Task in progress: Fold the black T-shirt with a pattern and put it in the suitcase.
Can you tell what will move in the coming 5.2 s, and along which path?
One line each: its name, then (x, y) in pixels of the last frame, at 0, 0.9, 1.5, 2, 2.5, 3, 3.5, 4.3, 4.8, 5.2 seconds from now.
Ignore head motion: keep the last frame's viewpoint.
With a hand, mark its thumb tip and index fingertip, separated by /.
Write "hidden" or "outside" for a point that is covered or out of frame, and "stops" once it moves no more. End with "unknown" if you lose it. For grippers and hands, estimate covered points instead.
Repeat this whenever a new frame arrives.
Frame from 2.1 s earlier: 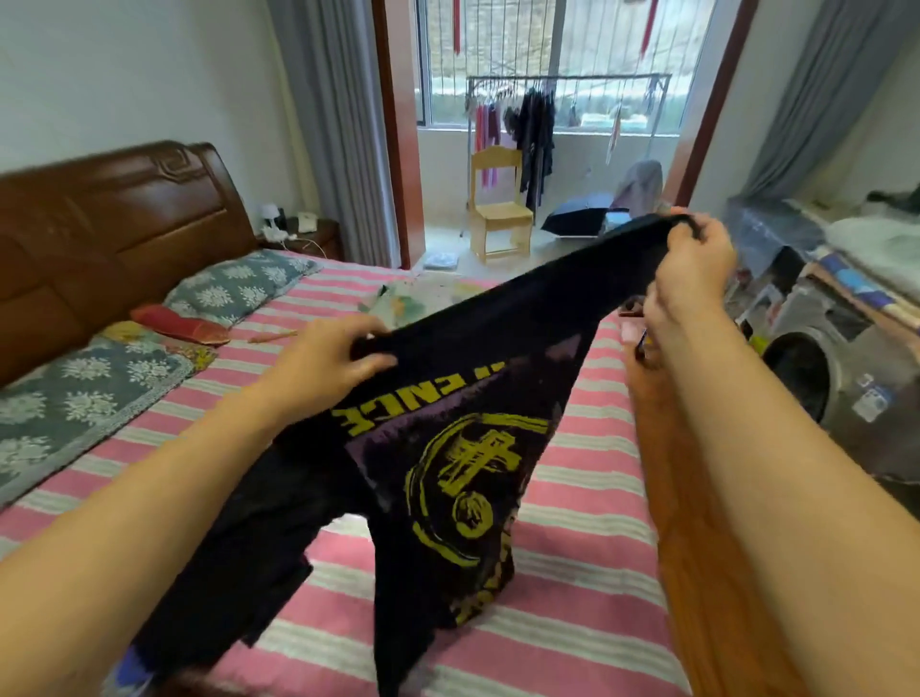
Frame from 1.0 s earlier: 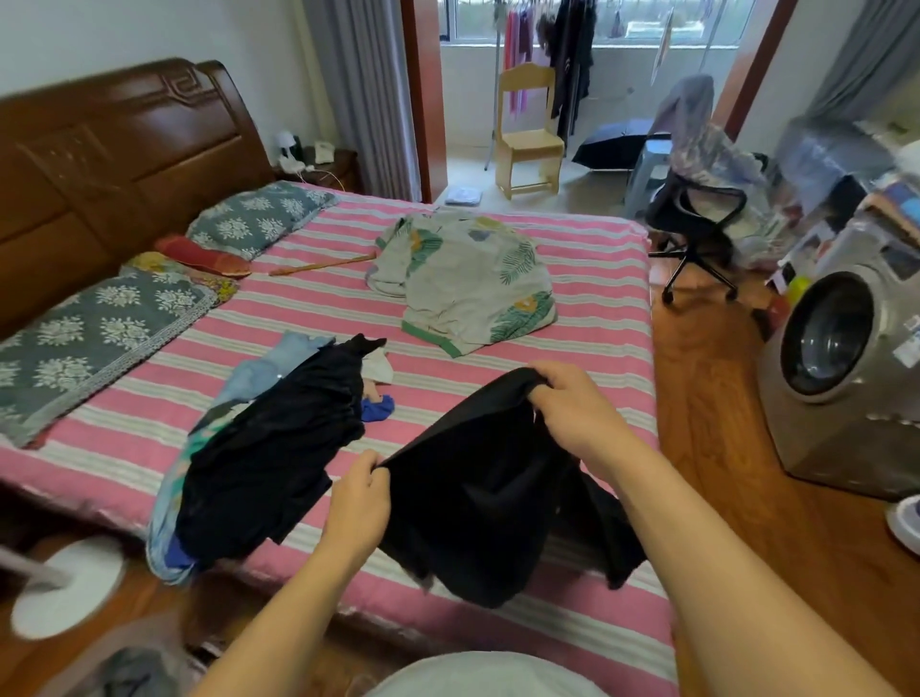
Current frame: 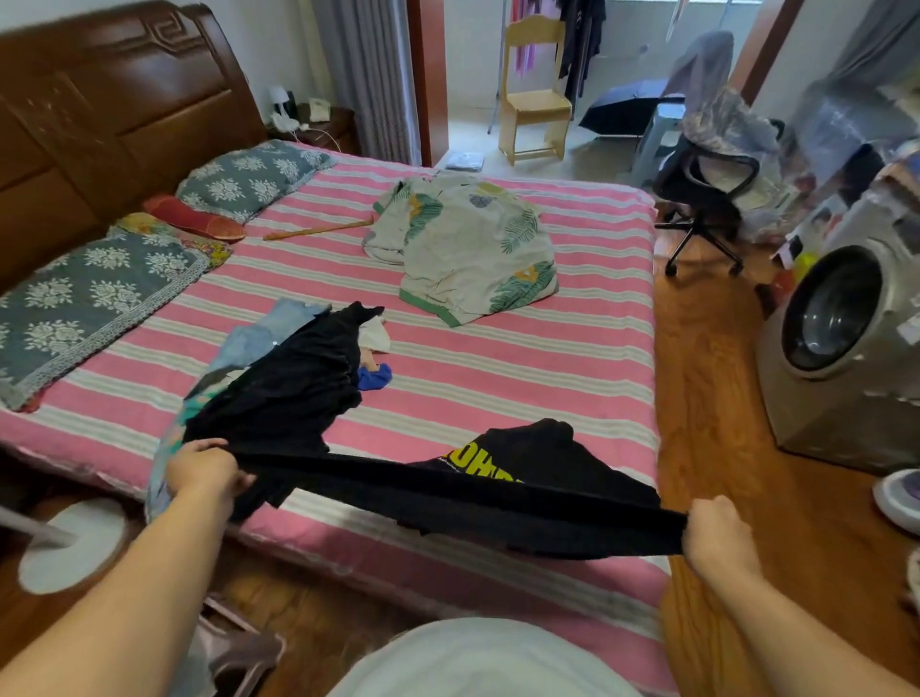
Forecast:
black T-shirt with yellow and purple print: (496, 496) (464, 553) (460, 394) (470, 45) (480, 373) (480, 434) (468, 455) (482, 446) (505, 432) (509, 428)
left hand: (218, 468)/(232, 445) (262, 576)/(247, 585) (314, 271)/(326, 263) outside (294, 394)/(298, 386) (326, 519)/(322, 531) (274, 548)/(271, 547) (518, 420)/(517, 406) (535, 353)/(527, 352) (535, 352)/(530, 353)
right hand: (701, 532)/(693, 530) outside (679, 356)/(671, 359) outside (638, 432)/(638, 448) (589, 590)/(589, 599) (579, 675)/(579, 683) (609, 411)/(613, 405) (628, 383)/(634, 389) (652, 410)/(654, 419)

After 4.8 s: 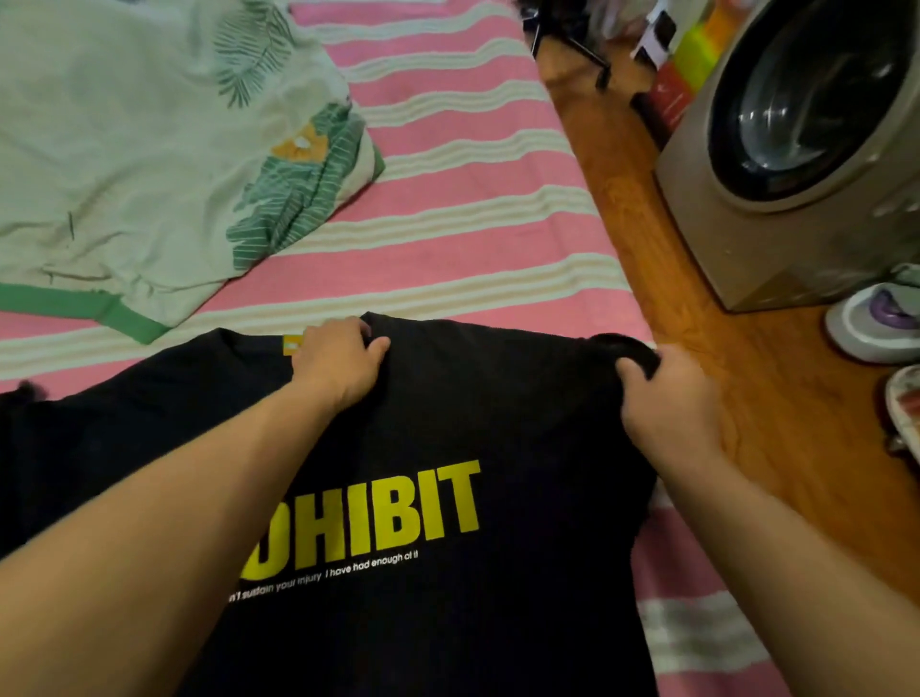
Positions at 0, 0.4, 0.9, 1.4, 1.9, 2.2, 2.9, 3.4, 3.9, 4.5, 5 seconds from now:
black T-shirt with yellow and purple print: (381, 611) (389, 588) (374, 647) (318, 655) (268, 651) (264, 680) (339, 696) outside outside outside outside
left hand: (385, 341)/(365, 338) (385, 330)/(373, 335) (368, 456)/(397, 452) (439, 396)/(401, 354) (433, 503)/(410, 519) (410, 523)/(407, 542) (423, 446)/(383, 442) (318, 469)/(364, 451) (245, 609)/(234, 560) (331, 464)/(320, 466) (283, 453)/(250, 451)
right hand: (628, 359)/(639, 367) (692, 404)/(697, 421) (535, 388)/(519, 360) (481, 586)/(478, 518) (511, 600)/(489, 561) (515, 583)/(489, 547) outside/(640, 694) outside outside (377, 692)/(424, 602) (453, 648)/(482, 620)

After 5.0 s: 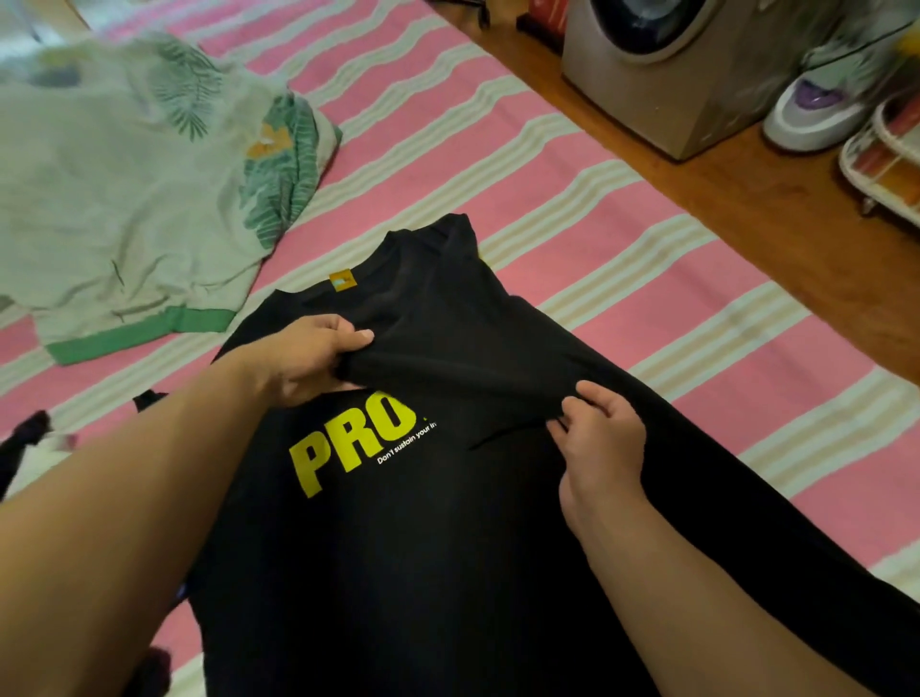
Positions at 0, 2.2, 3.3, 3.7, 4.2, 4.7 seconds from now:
black T-shirt with yellow and purple print: (446, 496) (394, 575) (364, 515) (357, 478) (351, 472) (355, 513)
left hand: (375, 337)/(352, 336) outside (240, 410)/(210, 396) (197, 400)/(203, 417) (194, 414)/(188, 431) (213, 437)/(201, 420)
right hand: (566, 402)/(579, 380) outside (484, 307)/(442, 276) (401, 263)/(397, 259) (383, 251)/(388, 243) (298, 562)/(273, 491)

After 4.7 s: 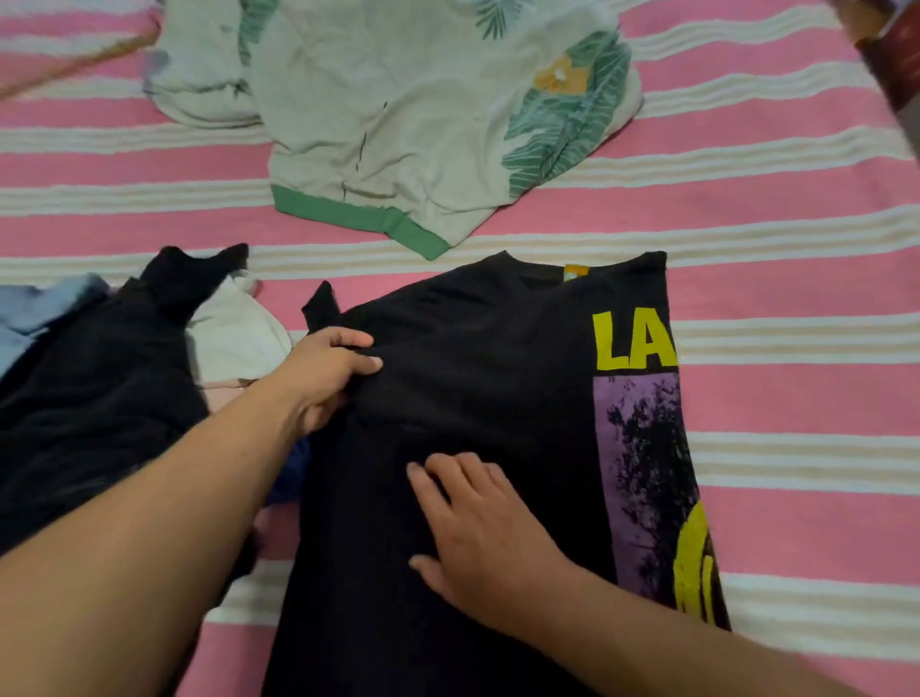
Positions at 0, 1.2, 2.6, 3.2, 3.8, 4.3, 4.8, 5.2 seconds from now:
black T-shirt with yellow and purple print: (482, 532) (493, 554) (512, 527) (509, 505) (494, 552) (510, 640) outside outside
left hand: (381, 366)/(378, 343) (367, 345)/(375, 338) (520, 311)/(494, 317) (499, 306)/(495, 312) (587, 415)/(561, 359) (552, 692)/(522, 615) outside outside
right hand: (414, 549)/(418, 461) (418, 504)/(419, 502) (623, 364)/(627, 312) (662, 266)/(667, 264) (604, 377)/(603, 326) (692, 612)/(701, 531) (708, 673)/(726, 664) outside

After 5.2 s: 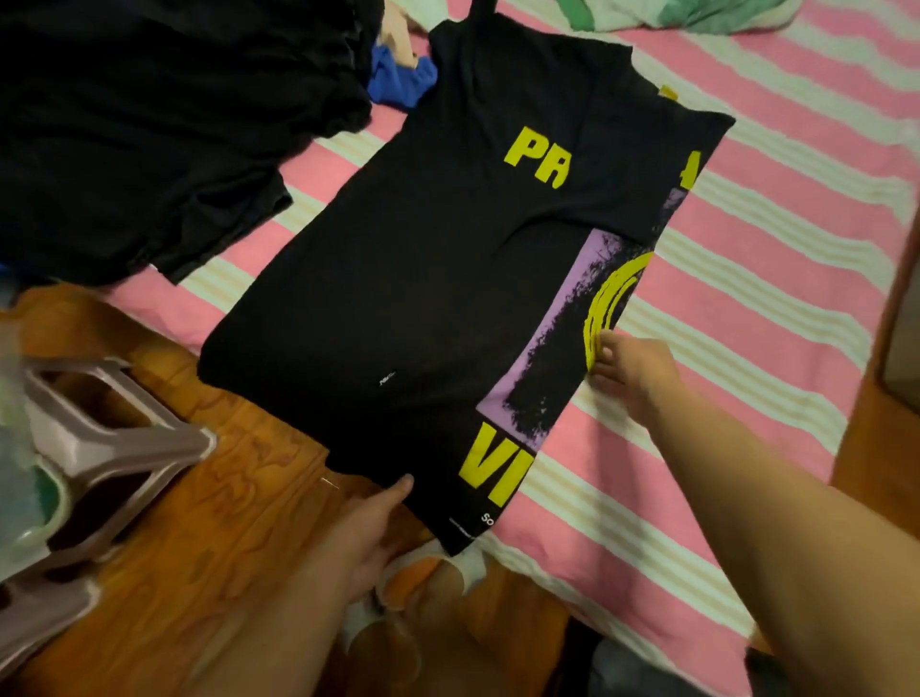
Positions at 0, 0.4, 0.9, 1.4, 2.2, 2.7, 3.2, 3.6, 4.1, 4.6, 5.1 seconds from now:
black T-shirt with yellow and purple print: (467, 273) (469, 283) (497, 275) (491, 269) (499, 277) (500, 278) (509, 286) (489, 279) (501, 287) (466, 269) (467, 264)
left hand: (422, 477)/(414, 481) (458, 527)/(456, 519) (457, 560)/(451, 557) (474, 547)/(476, 540) (347, 450)/(352, 445) (369, 500)/(366, 478) (481, 561)/(454, 540) (447, 553)/(431, 560) (417, 410)/(415, 421) (426, 354)/(416, 346) (557, 210)/(550, 217)
right hand: (593, 344)/(590, 341) (651, 217)/(647, 215) (672, 228)/(677, 223) (651, 236)/(664, 243) (638, 276)/(652, 275) (642, 270)/(647, 272) (661, 275)/(664, 272) (670, 275)/(669, 266) (568, 209)/(565, 205) (569, 171)/(574, 177) (601, 101)/(610, 103)

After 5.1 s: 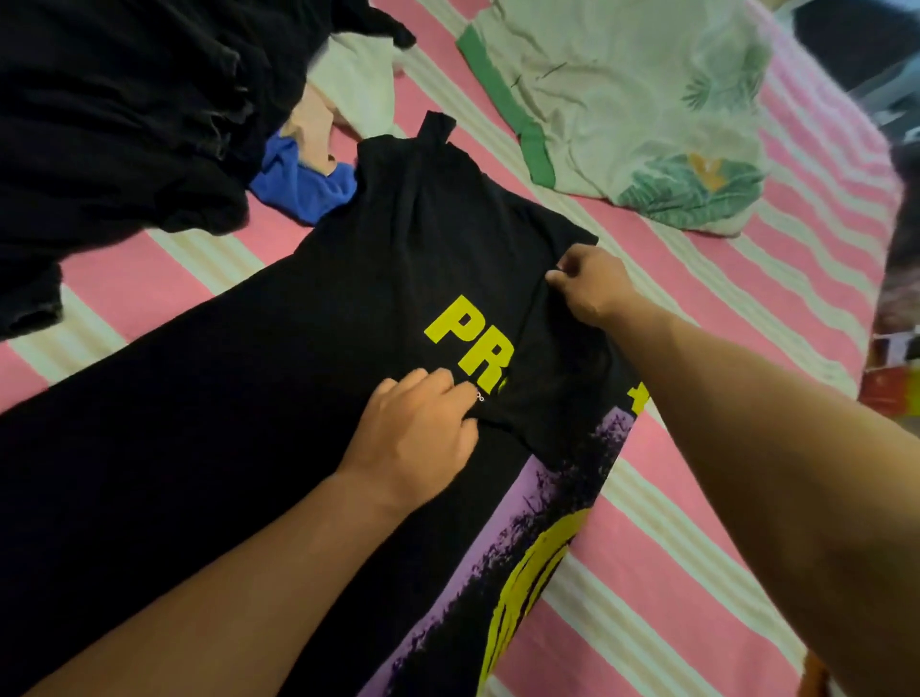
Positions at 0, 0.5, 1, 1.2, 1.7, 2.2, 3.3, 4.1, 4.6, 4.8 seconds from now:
black T-shirt with yellow and purple print: (345, 438) (347, 431) (363, 412) (352, 415) (362, 418) (365, 401) (312, 481) stops
left hand: (471, 412)/(464, 411) (473, 425)/(484, 368) (485, 447)/(490, 384) (499, 451)/(503, 383) (397, 186)/(395, 144) (464, 147)/(453, 145) (120, 490)/(147, 393) (122, 492)/(146, 395) (126, 489)/(148, 395) (119, 493)/(147, 398)
right hand: (552, 271)/(562, 274) (584, 256)/(596, 253) (678, 335)/(683, 324) (526, 306)/(538, 268) (518, 308)/(532, 271) (513, 306)/(525, 269) (494, 329)/(493, 320) (538, 352)/(551, 368) (552, 322)/(556, 342) (502, 351)/(491, 360)

